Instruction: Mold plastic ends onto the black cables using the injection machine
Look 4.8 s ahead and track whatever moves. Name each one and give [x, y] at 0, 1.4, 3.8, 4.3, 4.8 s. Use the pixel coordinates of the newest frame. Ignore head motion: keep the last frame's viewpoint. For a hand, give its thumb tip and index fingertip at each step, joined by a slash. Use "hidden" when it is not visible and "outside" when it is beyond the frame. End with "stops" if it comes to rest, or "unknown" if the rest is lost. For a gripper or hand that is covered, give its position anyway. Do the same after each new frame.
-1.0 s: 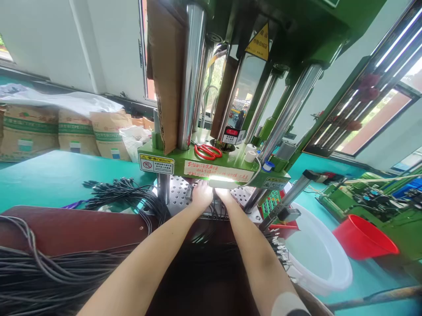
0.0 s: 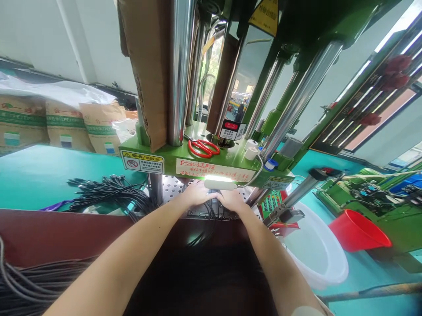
bunch of black cables: [212, 213] [212, 215] [214, 224] stops

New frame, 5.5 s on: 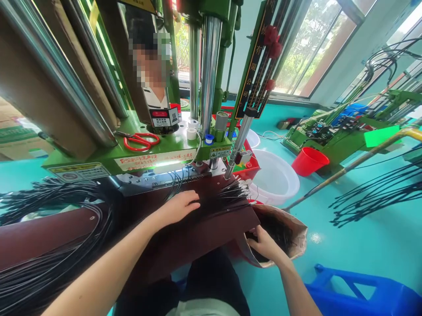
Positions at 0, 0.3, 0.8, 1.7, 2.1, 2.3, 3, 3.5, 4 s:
bunch of black cables: hidden hidden [206, 197] [228, 204] [229, 201] [228, 222] [218, 233] [209, 232] [193, 228]
left hand: [199, 202]/[197, 205] [192, 196]/[193, 197] [193, 207]/[191, 213] [200, 195]/[200, 197] [213, 208]/[211, 215] [212, 242]/[210, 255] [225, 225]/[227, 236] [217, 218]/[215, 225] [200, 215]/[200, 220]
right hand: [250, 239]/[246, 224] [254, 246]/[246, 236] [239, 182]/[232, 168] [243, 197]/[241, 198] [244, 189]/[237, 186] [241, 198]/[230, 203] [214, 199]/[200, 202] [203, 205]/[192, 197] [208, 186]/[203, 182]

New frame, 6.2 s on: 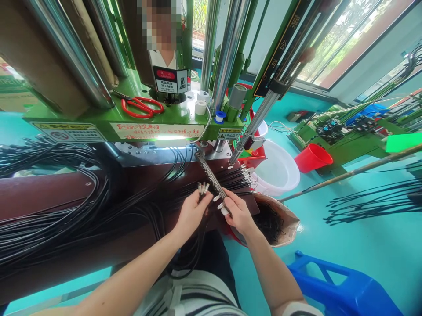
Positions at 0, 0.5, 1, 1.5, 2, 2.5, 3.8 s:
metal cable jig bar: [214, 182] [216, 182] [213, 182] [212, 184] [210, 185] [210, 184] [206, 187]

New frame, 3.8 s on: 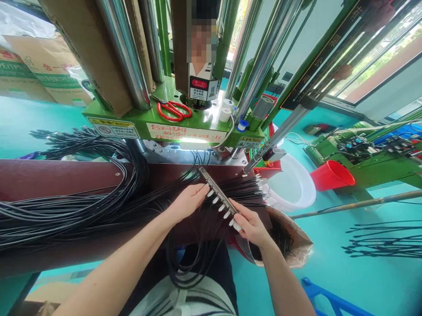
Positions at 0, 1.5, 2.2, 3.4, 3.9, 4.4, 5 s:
bunch of black cables: [196, 164] [196, 164] [196, 164] [196, 164] [195, 147] [194, 148] [195, 151]
bunch of black cables: [211, 219] [226, 212] [212, 217] [208, 192] stops
metal cable jig bar: [220, 193] [235, 191] [227, 192] [197, 175] [201, 172] stops
left hand: [211, 187]/[202, 199] [222, 186]/[220, 186] [218, 186]/[221, 190] [186, 154]/[184, 151] [199, 152]/[198, 150] stops
right hand: [234, 213]/[228, 200] [244, 210]/[242, 199] [242, 213]/[234, 200] [219, 171]/[211, 169] unknown

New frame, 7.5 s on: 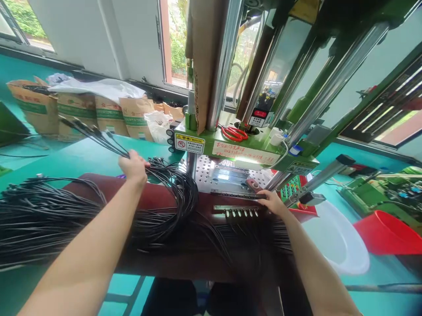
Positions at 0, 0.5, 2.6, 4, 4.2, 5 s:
bunch of black cables: [122, 153] [165, 170] hidden hidden hidden hidden
bunch of black cables: [244, 228] [246, 232] [241, 190] [236, 192] stops
metal cable jig bar: [237, 208] [239, 209] [240, 172] hidden hidden hidden
left hand: [134, 152]/[139, 155] [162, 162]/[163, 173] [232, 171]/[232, 174] [224, 171]/[225, 170] [225, 170]/[227, 169] [232, 171]/[233, 171]
right hand: [258, 200]/[256, 195] [263, 208]/[254, 204] [245, 165]/[245, 165] unknown

